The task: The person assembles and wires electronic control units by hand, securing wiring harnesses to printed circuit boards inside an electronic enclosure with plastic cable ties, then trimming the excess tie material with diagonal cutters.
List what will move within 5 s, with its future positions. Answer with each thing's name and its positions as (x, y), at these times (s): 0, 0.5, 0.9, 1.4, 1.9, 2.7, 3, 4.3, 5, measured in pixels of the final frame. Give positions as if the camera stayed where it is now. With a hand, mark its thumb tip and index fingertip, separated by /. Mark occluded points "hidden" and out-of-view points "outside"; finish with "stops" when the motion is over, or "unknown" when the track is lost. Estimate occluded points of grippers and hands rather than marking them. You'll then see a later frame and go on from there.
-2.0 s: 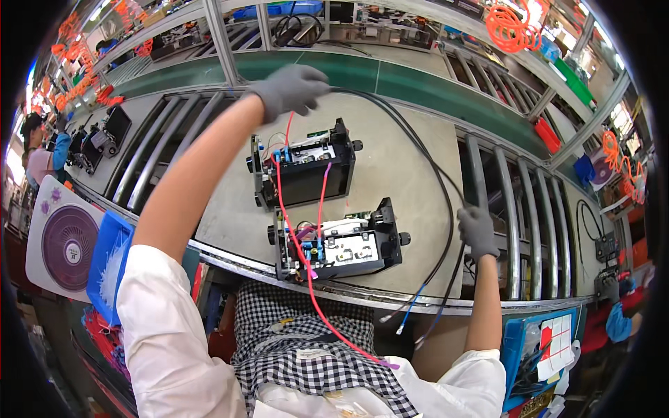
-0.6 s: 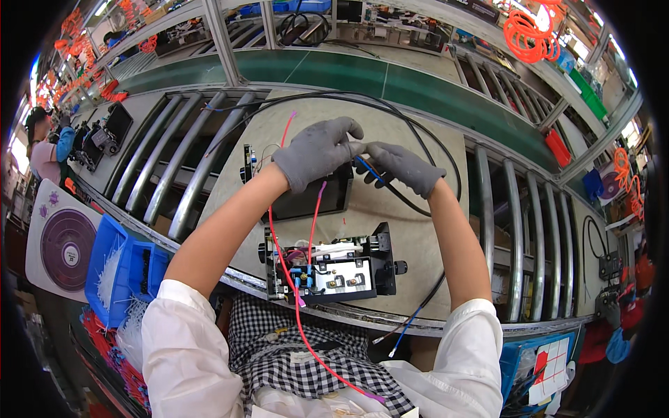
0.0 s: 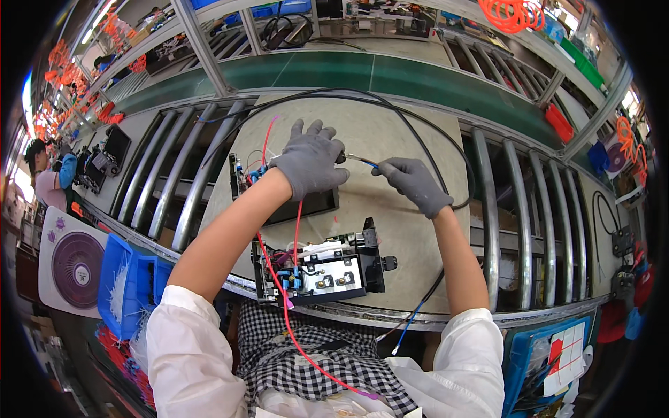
black power cable with blue and brown leads: (403, 110) (406, 111) (406, 111) (405, 109) (400, 112) (390, 112) (388, 111) (380, 106) (379, 110)
left hand: (342, 173)/(334, 151) (343, 170)/(342, 148) (346, 164)/(344, 148) (345, 163)/(343, 149) (324, 166)/(321, 149) (329, 167)/(325, 148) (329, 171)/(324, 147) (291, 123)/(296, 125) (315, 126)/(320, 130)
right hand: (386, 165)/(379, 175) (382, 167)/(373, 178) (379, 167)/(372, 179) (363, 158)/(360, 154) (355, 150)/(355, 159) (337, 146)/(339, 148) (343, 147)/(344, 142) (351, 134)/(359, 144) (330, 118)/(326, 107)

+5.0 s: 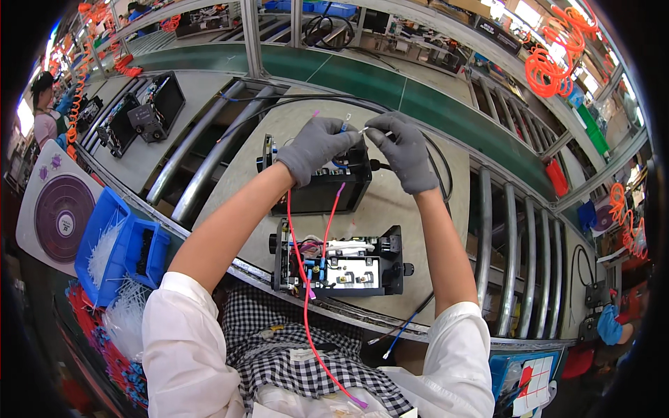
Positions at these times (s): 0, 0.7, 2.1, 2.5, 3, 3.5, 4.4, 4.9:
black power cable with blue and brown leads: (420, 134) (434, 137) stops
left hand: (360, 133)/(360, 137) (348, 153)/(344, 151) (352, 152)/(346, 151) (355, 149)/(348, 145) (350, 148)/(346, 145) (353, 151)/(349, 142) (346, 148)/(341, 145) (347, 147)/(346, 146)
right hand: (376, 129)/(374, 118) (379, 145)/(372, 148) (375, 144)/(371, 148) (375, 141)/(370, 145) (372, 142)/(367, 145) (371, 145)/(370, 135) (373, 149)/(368, 151) (375, 149)/(370, 151)

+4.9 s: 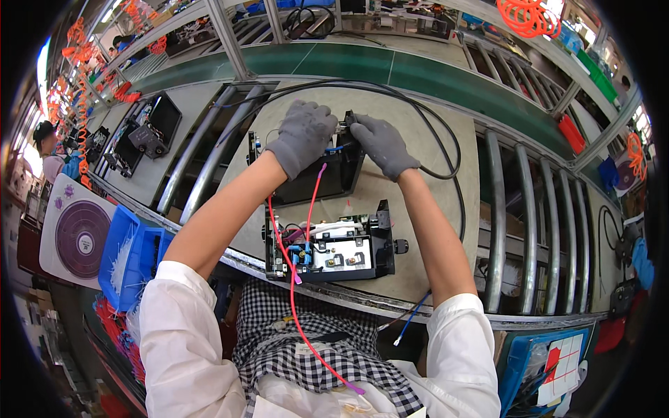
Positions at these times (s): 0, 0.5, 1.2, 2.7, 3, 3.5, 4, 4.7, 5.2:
black open electronic control unit: (311, 167) (312, 167) (313, 168) (323, 183) (322, 182) (321, 182) (321, 182) (321, 184) (317, 179)
left hand: (331, 128)/(330, 127) (332, 128)/(329, 126) (340, 131)/(336, 131) (342, 151)/(335, 151) (342, 146)/(335, 150) (338, 154)/(334, 145) (338, 152)/(333, 157) (353, 156)/(342, 155) (328, 159)/(325, 155)
right hand: (359, 125)/(357, 129) (359, 125)/(356, 128) (361, 128)/(357, 126) (377, 165)/(378, 140) (377, 165)/(377, 141) (377, 165)/(377, 141) (377, 165)/(377, 141) (374, 164)/(370, 140) (374, 157)/(369, 135)

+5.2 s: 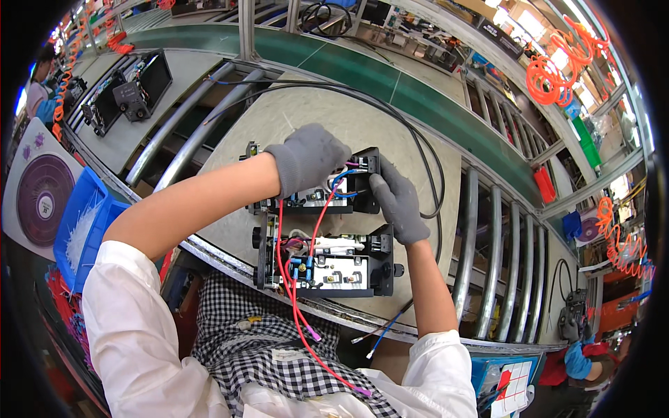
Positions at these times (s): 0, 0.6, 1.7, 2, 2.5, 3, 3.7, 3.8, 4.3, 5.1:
black open electronic control unit: (316, 185) (313, 179) (310, 172) (310, 172) (309, 172) (310, 172) (308, 170) (308, 170) (310, 169) (315, 165)
left hand: (329, 167)/(327, 162) (335, 161)/(335, 157) (307, 119)/(307, 114) (326, 132)/(325, 127) (333, 137)/(328, 132) (336, 140)/(331, 136) (341, 137)/(339, 132) (332, 129)/(336, 125) (291, 130)/(300, 118) (363, 212)/(356, 207)
right hand: (379, 177)/(377, 153) (376, 164)/(372, 147) (371, 147)/(363, 142) (370, 147)/(362, 140) (368, 147)/(361, 141) (369, 147)/(361, 142) (366, 147)/(359, 142) (369, 144)/(362, 140) (403, 166)/(406, 153) (418, 259)/(418, 245)

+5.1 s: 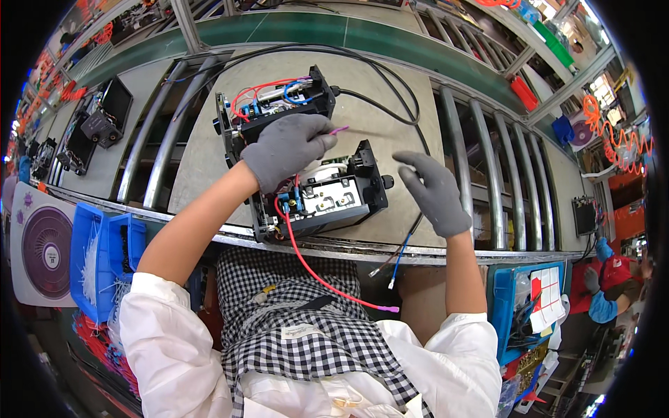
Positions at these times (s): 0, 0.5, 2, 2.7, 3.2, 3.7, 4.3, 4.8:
black open electronic control unit: (319, 196) (319, 196) (319, 196) (319, 196) (309, 199) (306, 196) (301, 195) (300, 195)
black power cable with blue and brown leads: (376, 71) (383, 78) (380, 77) (376, 75) (375, 72) (371, 69) (364, 66) (364, 64)
left hand: (335, 139)/(329, 139) (379, 155)/(382, 127) (368, 181)/(376, 153) (377, 172)/(358, 175) (348, 190)/(358, 157) (355, 189)/(371, 145) (350, 191)/(360, 142) (350, 189)/(350, 162)
right hand: (406, 173)/(402, 160) (419, 238)/(421, 227) (412, 187)/(400, 189) (397, 185)/(393, 173) (388, 184)/(384, 172) (388, 180)/(379, 174) (384, 167)/(378, 168) (375, 161)/(374, 175)

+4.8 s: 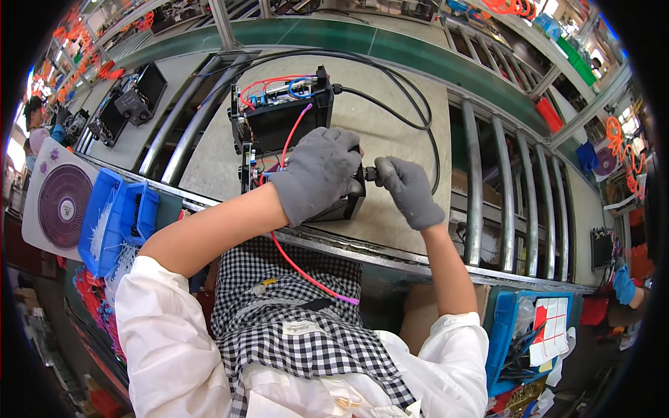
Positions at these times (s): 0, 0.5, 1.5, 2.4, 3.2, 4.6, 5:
black power cable with blue and brown leads: (389, 74) (383, 72) (371, 69) (367, 67) (371, 69) (417, 89) (419, 90)
left hand: (354, 186)/(356, 160) (321, 168)/(320, 165) (337, 131)/(336, 139) (316, 122)/(318, 136) (334, 154)/(329, 147) (342, 160)/(343, 155) (345, 162)/(345, 157)
right hand: (381, 161)/(381, 177) (406, 152)/(403, 163) (396, 148)/(400, 143) (385, 152)/(384, 155) (355, 147)/(358, 135) (380, 159)/(375, 148) (383, 159)/(378, 146)

